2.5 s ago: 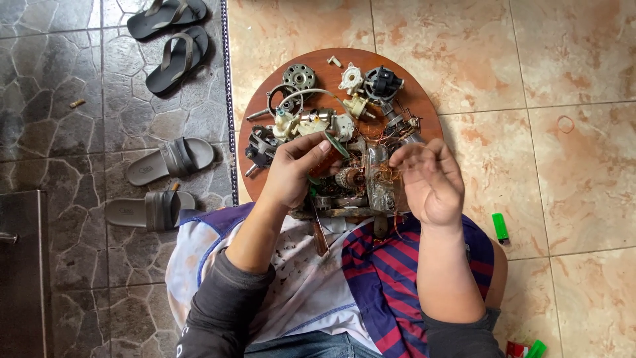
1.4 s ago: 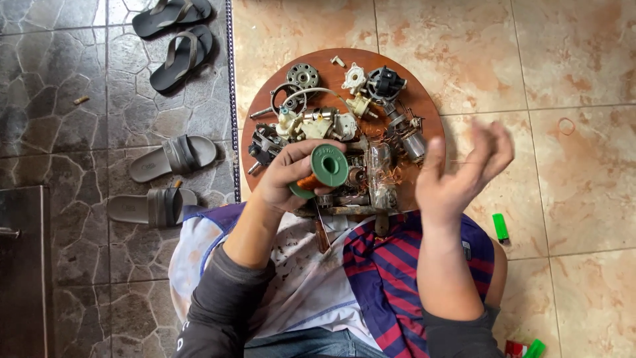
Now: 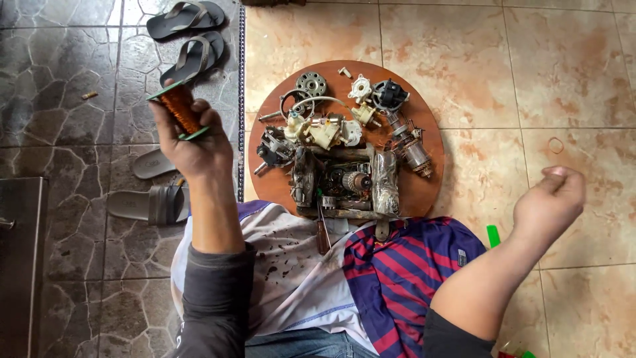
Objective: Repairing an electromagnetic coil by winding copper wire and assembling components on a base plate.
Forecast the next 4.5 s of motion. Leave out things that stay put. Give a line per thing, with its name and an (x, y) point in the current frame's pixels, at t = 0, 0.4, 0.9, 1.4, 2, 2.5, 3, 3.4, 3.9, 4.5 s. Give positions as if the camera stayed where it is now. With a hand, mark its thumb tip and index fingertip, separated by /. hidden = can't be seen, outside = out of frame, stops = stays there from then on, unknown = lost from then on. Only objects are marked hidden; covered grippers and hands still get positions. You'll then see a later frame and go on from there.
green spool of copper wire: (182, 110) (277, 128) (266, 130) (257, 125) (318, 156) (333, 184) (339, 199) (340, 194) (344, 208) (343, 197)
left hand: (150, 108)/(164, 82) (252, 114)/(283, 92) (244, 116)/(275, 99) (239, 113)/(268, 86) (298, 140)/(338, 124) (333, 168)/(359, 164) (349, 196)/(361, 188) (343, 187)/(366, 179) (347, 208)/(370, 200) (338, 186)/(363, 184)
right hand: (558, 177)/(547, 174) (386, 198)/(409, 144) (568, 161)/(541, 177) (444, 194)/(483, 137) (355, 185)/(357, 180) (394, 187)/(402, 196) (400, 165)/(401, 179) (394, 174)/(398, 174) (384, 193)/(397, 145) (396, 181)/(398, 185)

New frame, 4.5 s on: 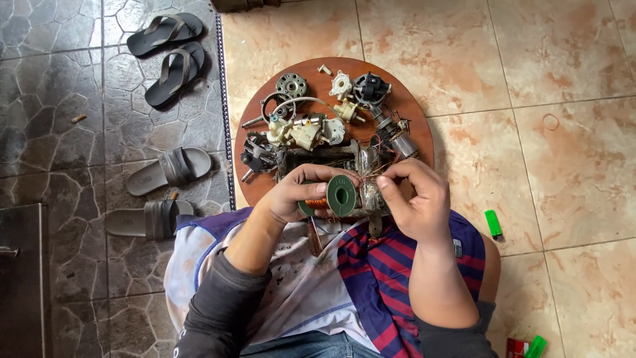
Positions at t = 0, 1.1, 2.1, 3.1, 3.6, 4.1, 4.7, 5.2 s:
green spool of copper wire: (329, 198) (291, 163) (313, 177) (284, 155) (319, 186) (325, 181) (325, 180) (330, 191)
left hand: (322, 187)/(349, 183) (274, 151)/(313, 136) (298, 160)/(336, 152) (262, 143)/(300, 123) (319, 173)/(341, 169) (327, 171)/(344, 159) (312, 165)/(351, 155) (324, 175)/(357, 166)
right hand: (379, 178)/(381, 181) (345, 198)/(362, 155) (346, 192)/(359, 160) (352, 174)/(365, 157) (363, 162)/(361, 160) (360, 182)/(363, 171) (351, 180)/(359, 171) (358, 171)/(367, 166)

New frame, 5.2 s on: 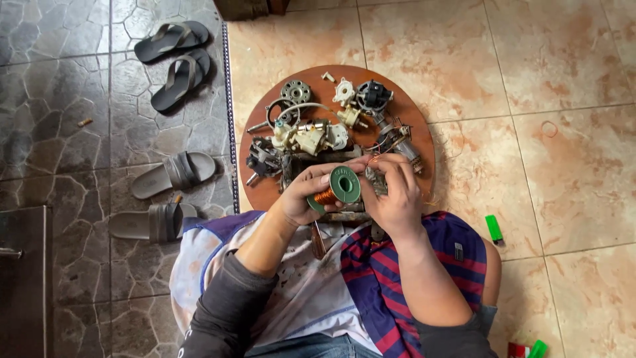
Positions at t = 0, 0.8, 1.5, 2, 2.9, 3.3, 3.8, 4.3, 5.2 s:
green spool of copper wire: (333, 191) (325, 182) (312, 184) (326, 196) (314, 182) (307, 174) (319, 189) (323, 185) (245, 142)
left hand: (327, 175)/(360, 167) (323, 172)/(345, 144) (288, 171)/(344, 131) (311, 181)/(361, 147) (307, 170)/(334, 164) (299, 159)/(329, 152) (311, 175)/(343, 171) (313, 170)/(343, 171) (228, 132)/(266, 115)
right hand: (360, 172)/(370, 167) (389, 166)/(366, 166) (356, 193)/(353, 198) (352, 195)/(361, 159) (416, 145)/(420, 141) (419, 153)/(426, 139) (362, 175)/(366, 168) (381, 163)/(379, 179) (508, 155)/(508, 161)

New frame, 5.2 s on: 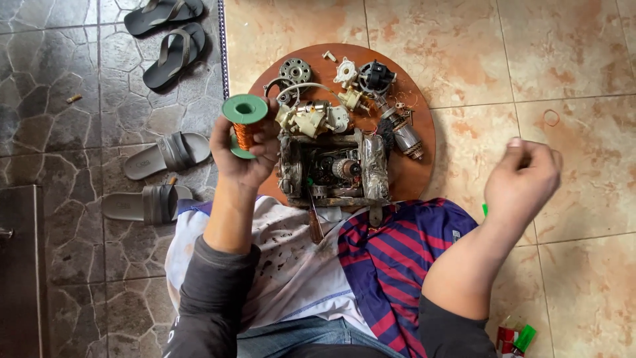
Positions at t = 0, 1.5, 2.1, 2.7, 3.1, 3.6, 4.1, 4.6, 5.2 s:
green spool of copper wire: (245, 126) (333, 175) (337, 187) (339, 192) (250, 130) (291, 156) (335, 183) (332, 185) (350, 195)
left hand: (227, 115)/(267, 98) (330, 164)/(351, 146) (336, 183)/(357, 146) (351, 195)/(360, 173) (229, 110)/(252, 114) (286, 145)/(288, 136) (349, 190)/(348, 160) (330, 170)/(333, 143) (352, 214)/(350, 190)
right hand: (517, 143)/(516, 150) (370, 156)/(359, 151) (371, 162)/(366, 156) (411, 139)/(410, 135) (505, 134)/(509, 134) (477, 167)/(534, 136) (380, 164)/(378, 170) (388, 151)/(389, 157) (386, 156)/(384, 162)

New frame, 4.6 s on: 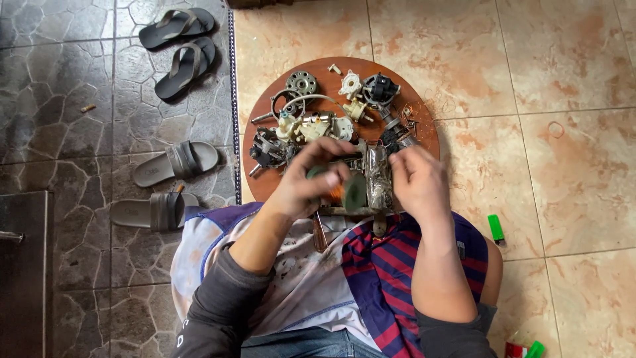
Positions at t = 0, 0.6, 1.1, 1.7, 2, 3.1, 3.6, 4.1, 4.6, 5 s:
green spool of copper wire: (337, 190) (354, 200) (352, 199) (339, 169) (342, 200) (308, 218) (148, 101) (115, 137) (279, 148) (252, 140)
left hand: (336, 176)/(339, 149) (356, 220)/(355, 196) (358, 222)/(361, 193) (345, 186)/(346, 169) (346, 223)/(349, 188) (293, 230)/(320, 226) (123, 97)/(146, 91) (93, 130)/(113, 124) (281, 146)/(292, 135) (270, 143)/(287, 134)
right hand: (393, 158)/(394, 164) (391, 163)/(388, 168) (369, 170)/(369, 181) (358, 178)/(361, 189) (362, 176)/(358, 185) (406, 138)/(433, 113) (439, 202)/(435, 197) (546, 155)/(520, 171) (398, 174)/(399, 151) (454, 171)/(453, 159)

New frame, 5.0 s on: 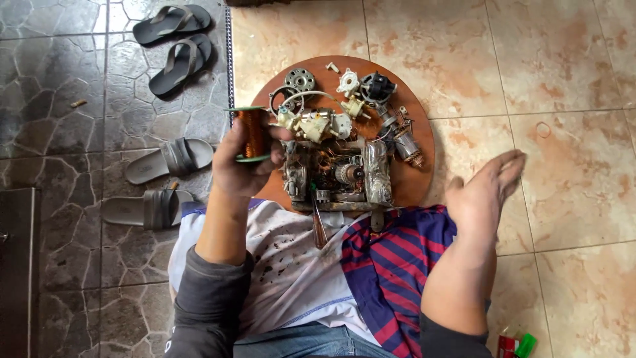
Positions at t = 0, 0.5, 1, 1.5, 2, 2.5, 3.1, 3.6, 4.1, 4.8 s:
green spool of copper wire: (249, 134) (303, 152) (174, 104) (265, 124) (310, 182) (248, 130) (288, 136) (314, 148) stops
left hand: (268, 138)/(285, 129) (305, 147)/(309, 141) (179, 94)/(183, 90) (250, 109)/(271, 114) (314, 183)/(332, 182) (249, 118)/(260, 120) (302, 136)/(309, 137) (327, 169)/(326, 149) (333, 161)/(329, 144) (334, 159)/(325, 146)
right hand: (448, 165)/(447, 154) (464, 152)/(458, 149) (564, 173)/(560, 169) (313, 182)/(309, 148) (351, 137)/(358, 134) (547, 137)/(520, 150) (388, 177)/(395, 146) (345, 150)/(336, 140) (346, 170)/(342, 161) (353, 168)/(348, 172)

